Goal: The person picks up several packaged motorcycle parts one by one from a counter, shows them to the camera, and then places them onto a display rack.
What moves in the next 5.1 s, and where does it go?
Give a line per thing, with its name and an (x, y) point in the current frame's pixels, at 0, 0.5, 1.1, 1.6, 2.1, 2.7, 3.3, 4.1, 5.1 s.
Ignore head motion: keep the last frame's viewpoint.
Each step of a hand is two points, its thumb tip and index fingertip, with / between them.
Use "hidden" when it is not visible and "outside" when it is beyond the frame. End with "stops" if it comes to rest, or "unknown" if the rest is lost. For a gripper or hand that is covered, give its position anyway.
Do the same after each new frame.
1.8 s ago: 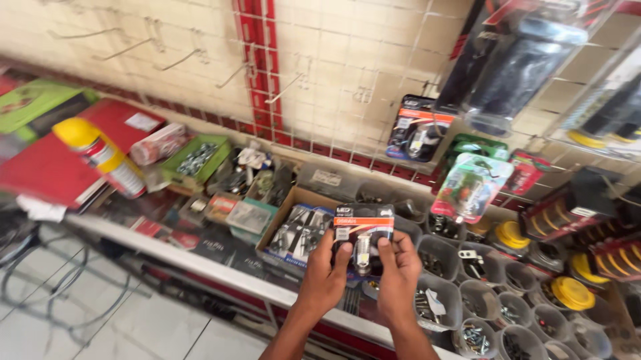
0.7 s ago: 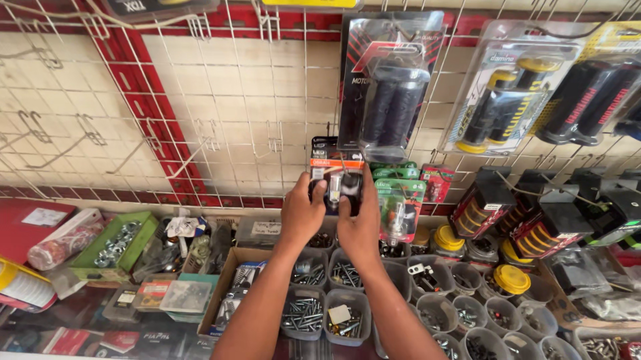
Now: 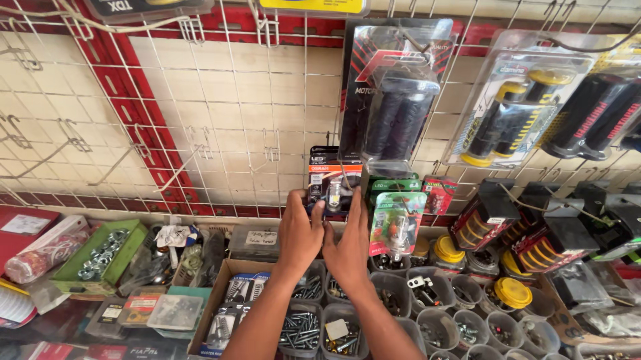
left hand: (322, 201)/(308, 196) (319, 217)/(305, 206) (317, 256)/(308, 239) (293, 311)/(283, 284) outside/(217, 347) outside outside unknown
right hand: (328, 225)/(361, 188) (325, 241)/(356, 204) (314, 273)/(341, 235) (294, 318)/(304, 276) outside/(236, 339) outside outside unknown

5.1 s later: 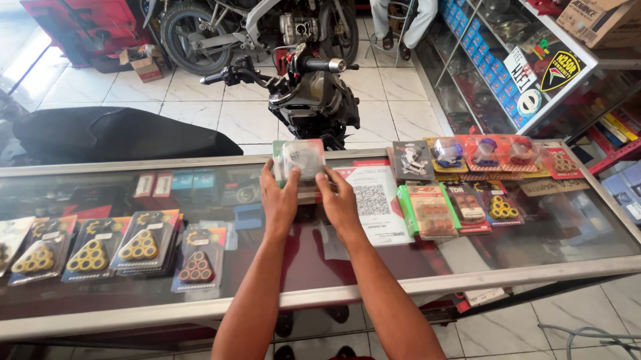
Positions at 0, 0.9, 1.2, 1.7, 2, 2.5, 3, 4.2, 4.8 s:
green-white-red carded blister pack: (299, 164) (425, 254) (484, 307) outside outside outside outside hidden hidden
left hand: (295, 169)/(269, 159) (414, 283)/(394, 226) (472, 336)/(464, 271) outside/(588, 336) outside outside outside unknown
right hand: (319, 176)/(321, 168) (440, 264)/(480, 234) (510, 298)/(524, 280) outside outside outside outside unknown

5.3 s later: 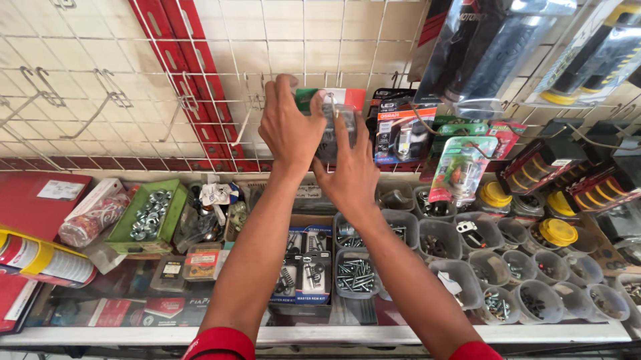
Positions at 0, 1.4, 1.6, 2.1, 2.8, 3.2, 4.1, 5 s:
green-white-red carded blister pack: (330, 124) (339, 109) stops
left hand: (321, 93)/(297, 87) (268, 273)/(262, 248) (238, 303)/(229, 278) outside outside outside unknown
right hand: (315, 163)/(339, 111) (279, 287)/(273, 253) (252, 308)/(241, 277) outside outside outside unknown

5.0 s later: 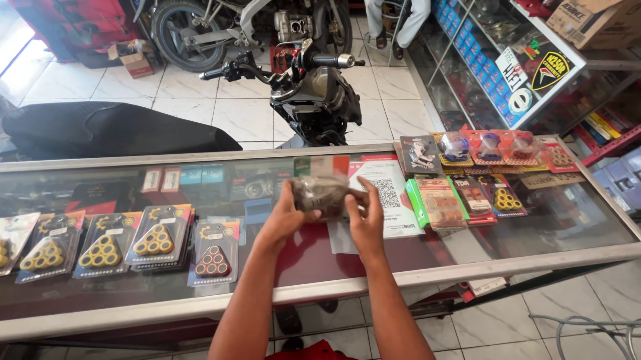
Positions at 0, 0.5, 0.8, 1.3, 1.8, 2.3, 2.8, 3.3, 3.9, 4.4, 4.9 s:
green-white-red carded blister pack: (322, 188) (363, 219) (411, 250) (496, 328) outside outside outside hidden hidden hidden hidden
left hand: (320, 214)/(305, 183) (352, 247)/(347, 204) (402, 278)/(402, 231) (489, 356)/(477, 290) outside outside outside unknown
right hand: (348, 197)/(357, 178) (382, 219)/(394, 191) (434, 236)/(438, 222) (554, 336)/(559, 332) outside outside unknown

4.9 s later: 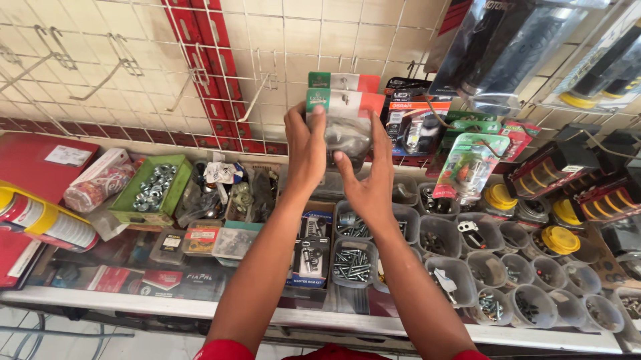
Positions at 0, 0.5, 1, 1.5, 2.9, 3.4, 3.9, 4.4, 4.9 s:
left hand: (316, 109)/(309, 101) (315, 179)/(300, 155) (307, 244)/(291, 221) (291, 320)/(269, 305) outside unknown
right hand: (337, 155)/(375, 112) (329, 215)/(366, 172) (318, 248)/(332, 203) (304, 326)/(289, 294) outside unknown

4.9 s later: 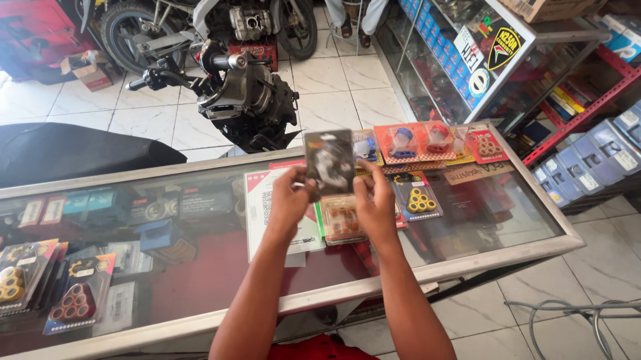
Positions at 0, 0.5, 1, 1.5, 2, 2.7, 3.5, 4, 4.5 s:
black carded pack with chrome part: (330, 162) (368, 224) (402, 291) outside outside outside hidden hidden hidden
left hand: (314, 181)/(316, 175) (349, 241)/(352, 217) (374, 294)/(384, 267) outside outside outside unknown
right hand: (356, 178)/(357, 163) (388, 233)/(381, 225) (412, 302)/(406, 293) outside outside outside unknown

